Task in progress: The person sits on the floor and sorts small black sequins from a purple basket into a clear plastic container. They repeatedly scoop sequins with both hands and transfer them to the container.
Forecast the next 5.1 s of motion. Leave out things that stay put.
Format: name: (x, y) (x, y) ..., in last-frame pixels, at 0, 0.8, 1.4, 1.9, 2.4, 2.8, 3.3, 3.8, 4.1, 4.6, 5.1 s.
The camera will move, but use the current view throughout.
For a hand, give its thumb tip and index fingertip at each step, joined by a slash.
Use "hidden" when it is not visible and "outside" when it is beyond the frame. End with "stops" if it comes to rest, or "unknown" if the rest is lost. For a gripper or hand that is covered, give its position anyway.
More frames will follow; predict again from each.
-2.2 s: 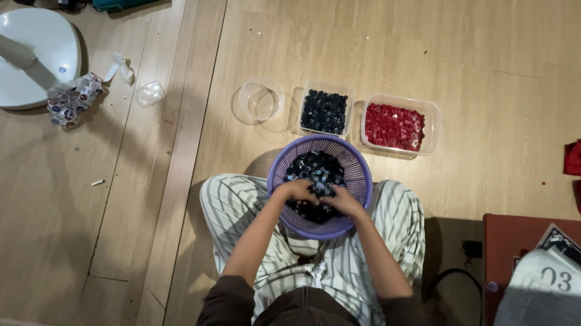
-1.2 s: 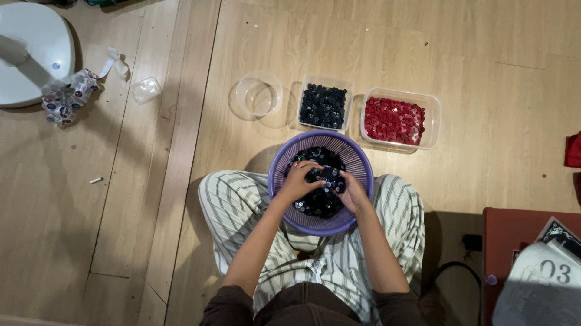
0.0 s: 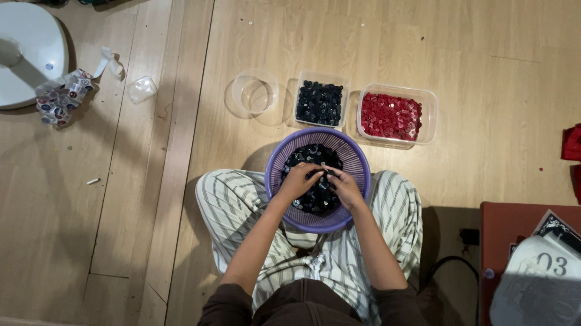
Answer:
handful of black sequins: (322, 177) (326, 173) (327, 175) (328, 178) (327, 167) (320, 187) (315, 204) (320, 173) (325, 171) (330, 173) (331, 178)
left hand: (322, 172)/(323, 168) (318, 169)/(322, 163) (315, 165)/(316, 159) (333, 119)/(321, 102) (310, 162)/(310, 158) (308, 178)/(304, 166) (313, 214)/(311, 190) (317, 183)/(315, 176) (318, 169)/(317, 164) (317, 165)/(316, 164) (330, 176)/(331, 169)
right hand: (327, 178)/(325, 165) (335, 170)/(327, 161) (332, 174)/(328, 166) (327, 175)/(320, 169) (331, 163)/(324, 155) (320, 142)/(317, 133) (313, 215)/(316, 200) (321, 183)/(321, 173) (335, 169)/(333, 163) (341, 165)/(332, 161) (336, 168)/(330, 164)

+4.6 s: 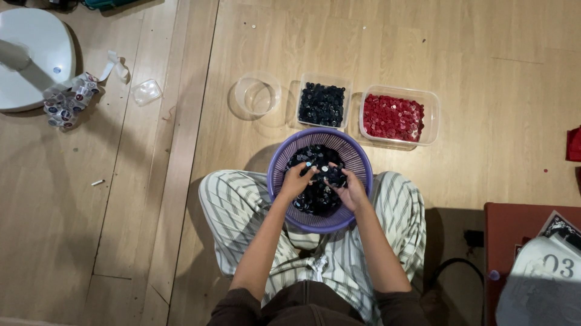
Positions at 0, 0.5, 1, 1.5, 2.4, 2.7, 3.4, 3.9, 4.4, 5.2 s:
left hand: (316, 168)/(316, 166) (329, 178)/(329, 171) (322, 175)/(322, 170) (310, 167)/(308, 165) (332, 185)/(325, 186) (332, 184)/(330, 180) (323, 180)/(321, 176) (330, 184)/(330, 176) (328, 180)/(324, 175) (319, 173)/(316, 169)
right hand: (340, 167)/(331, 163) (336, 170)/(330, 167) (335, 169)/(329, 167) (340, 169)/(327, 164) (347, 168)/(331, 162) (348, 167)/(333, 161) (333, 180)/(333, 165) (333, 178)/(330, 164) (336, 178)/(332, 166) (342, 176)/(335, 165)

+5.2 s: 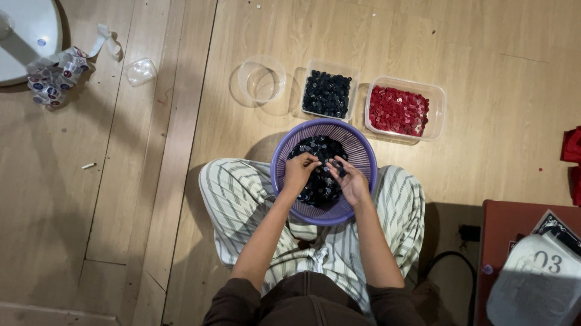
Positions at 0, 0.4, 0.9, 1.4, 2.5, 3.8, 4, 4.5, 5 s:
handful of black sequins: (336, 168) (333, 169) (332, 170) hidden (322, 171) (332, 171) stops
right hand: (343, 167)/(336, 156) (338, 170)/(332, 158) (336, 167)/(332, 158) (366, 92)/(360, 83) (324, 180)/(326, 167) (343, 161)/(326, 157) (348, 159)/(328, 154) (344, 161)/(325, 156) (335, 175)/(325, 157)

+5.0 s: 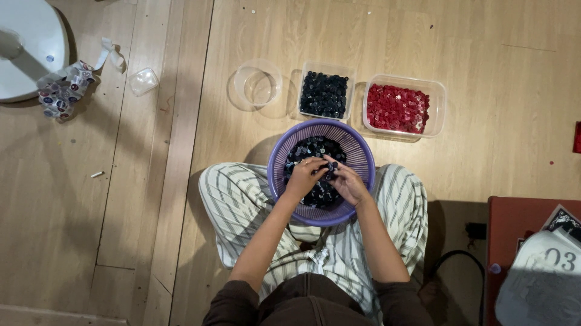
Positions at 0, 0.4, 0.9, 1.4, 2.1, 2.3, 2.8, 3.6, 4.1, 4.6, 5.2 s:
handful of black sequins: (331, 169) (330, 170) (327, 174) (327, 174) (334, 166) (335, 165) (332, 166) (323, 187) (318, 197) (324, 165) (328, 162)
left hand: (327, 168)/(328, 162) (325, 166)/(323, 162) (319, 154)/(316, 149) (335, 98)/(332, 90) (335, 172)/(336, 160) (332, 168)/(333, 157) (333, 169)/(332, 161) (338, 145)/(332, 142) (310, 202)/(309, 186) (322, 166)/(317, 163) (308, 143)/(312, 147)
right hand: (335, 174)/(325, 157) (330, 180)/(327, 153) (329, 184)/(320, 156) (325, 174)/(319, 162) (360, 158)/(344, 142) (355, 160)/(341, 143) (351, 162)/(345, 143) (319, 183)/(319, 172) (309, 211)/(317, 195) (323, 173)/(326, 161) (345, 156)/(332, 149)

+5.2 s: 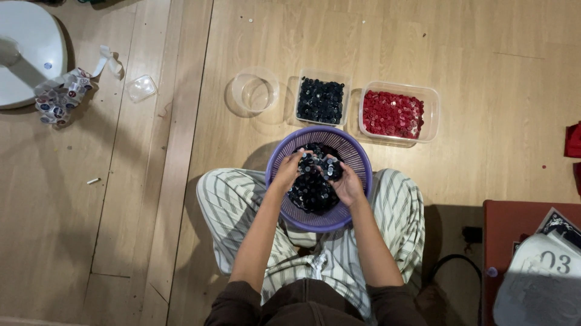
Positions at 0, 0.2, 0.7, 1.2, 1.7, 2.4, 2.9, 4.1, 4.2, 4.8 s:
handful of black sequins: (323, 167) (324, 167) (329, 169) (327, 174) (329, 177) (328, 173) (327, 173) hidden hidden (319, 195)
left hand: (303, 148)/(308, 152) (305, 148)/(313, 150) (314, 161)/(315, 151) (329, 182)/(329, 168) (329, 182)/(331, 173) (323, 167)/(325, 162) (332, 104)/(323, 90) (310, 196)/(313, 168) (307, 199)/(313, 174) (317, 208)/(315, 198)
right hand: (340, 161)/(328, 154) (339, 161)/(328, 154) (338, 162)/(330, 154) (337, 162)/(328, 157) (333, 162)/(323, 158) (331, 170)/(327, 157) (326, 175)/(326, 158) (311, 160)/(310, 159) (318, 182)/(318, 171) (321, 209)/(318, 195)

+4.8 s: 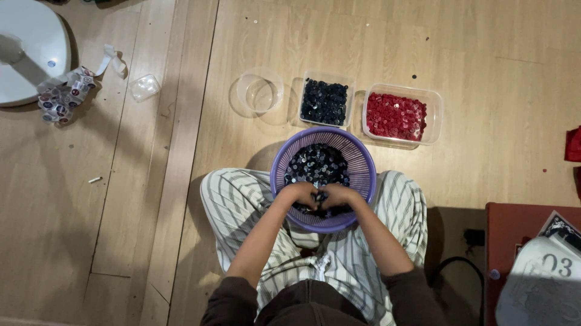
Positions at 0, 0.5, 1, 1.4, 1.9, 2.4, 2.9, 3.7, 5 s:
handful of black sequins: (320, 197) (325, 173) (333, 173) (332, 173) (331, 174) (330, 175) (332, 175) (332, 173) (326, 176)
left hand: (317, 209)/(315, 199) (319, 165)/(317, 161) (317, 163)/(320, 158) (328, 182)/(327, 165) (325, 176)/(324, 169) (327, 180)/(322, 175) (329, 141)/(322, 136) (331, 179)/(329, 166) (327, 179)/(329, 170)
right hand: (322, 210)/(318, 196) (331, 175)/(329, 164) (348, 165)/(334, 161) (350, 163)/(333, 160) (348, 164)/(329, 160) (345, 163)/(329, 158) (334, 173)/(329, 160) (341, 167)/(328, 159) (327, 174)/(328, 167)

